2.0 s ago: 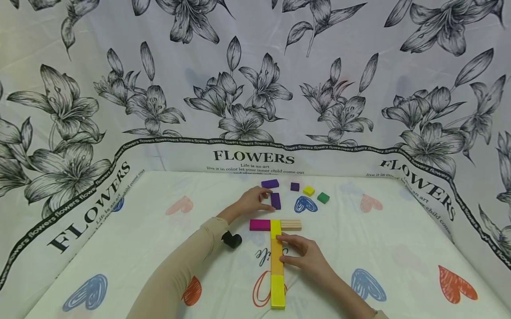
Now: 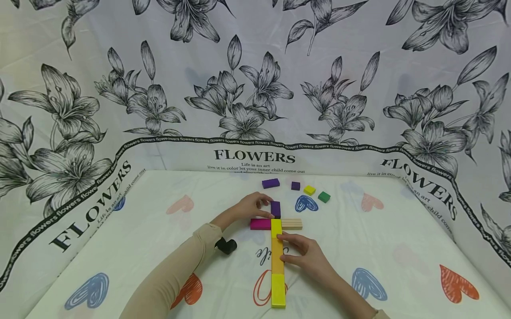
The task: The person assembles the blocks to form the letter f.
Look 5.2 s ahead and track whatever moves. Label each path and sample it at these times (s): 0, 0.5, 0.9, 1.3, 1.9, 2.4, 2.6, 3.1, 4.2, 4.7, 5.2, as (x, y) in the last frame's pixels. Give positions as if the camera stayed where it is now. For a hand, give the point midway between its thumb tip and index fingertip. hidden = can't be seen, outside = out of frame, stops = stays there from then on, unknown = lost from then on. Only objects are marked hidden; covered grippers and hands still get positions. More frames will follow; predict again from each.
purple rectangular block: (271, 183) (271, 183) (271, 183) (271, 183) (271, 183) (271, 183) (271, 183) (271, 183) (271, 183) (276, 189) (280, 192)
left hand: (269, 210) (269, 208) (270, 208) (269, 209) (269, 210) (265, 201) (262, 195) (258, 186) (259, 187) (264, 191) (268, 196)

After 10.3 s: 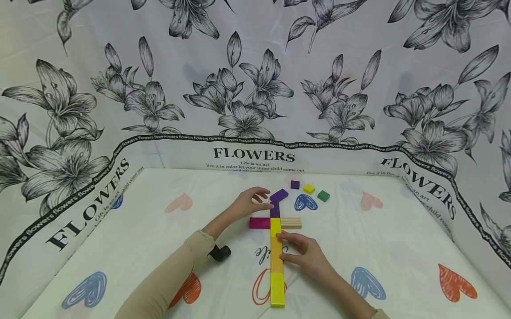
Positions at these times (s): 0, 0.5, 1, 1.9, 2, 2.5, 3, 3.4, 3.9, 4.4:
left hand: (266, 200) (271, 219) (274, 248) (276, 258) stops
right hand: (272, 245) (272, 245) (281, 229) (293, 189) stops

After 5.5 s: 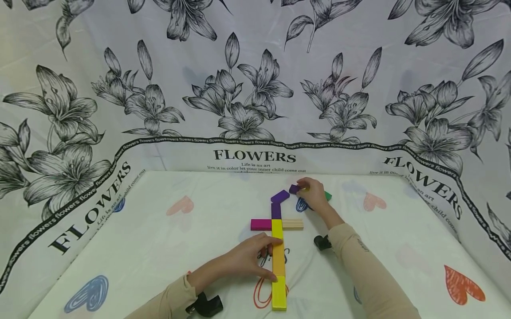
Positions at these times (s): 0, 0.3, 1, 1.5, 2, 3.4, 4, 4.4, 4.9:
right hand: (293, 188) (293, 190) (292, 191) (292, 190) (300, 188) (303, 189) stops

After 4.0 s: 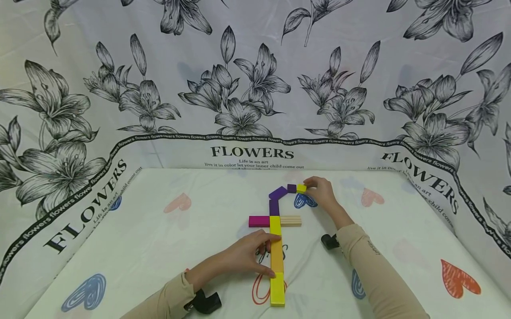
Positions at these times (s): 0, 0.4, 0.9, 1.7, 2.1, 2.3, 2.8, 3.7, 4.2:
small green square block: (326, 192) (326, 192) (326, 192) (326, 192) (324, 192) (323, 192) (315, 191) (311, 193) (311, 193)
right hand: (300, 187) (300, 188) (300, 189) (316, 188) (322, 191) (321, 191) (313, 191) (308, 193) (308, 194)

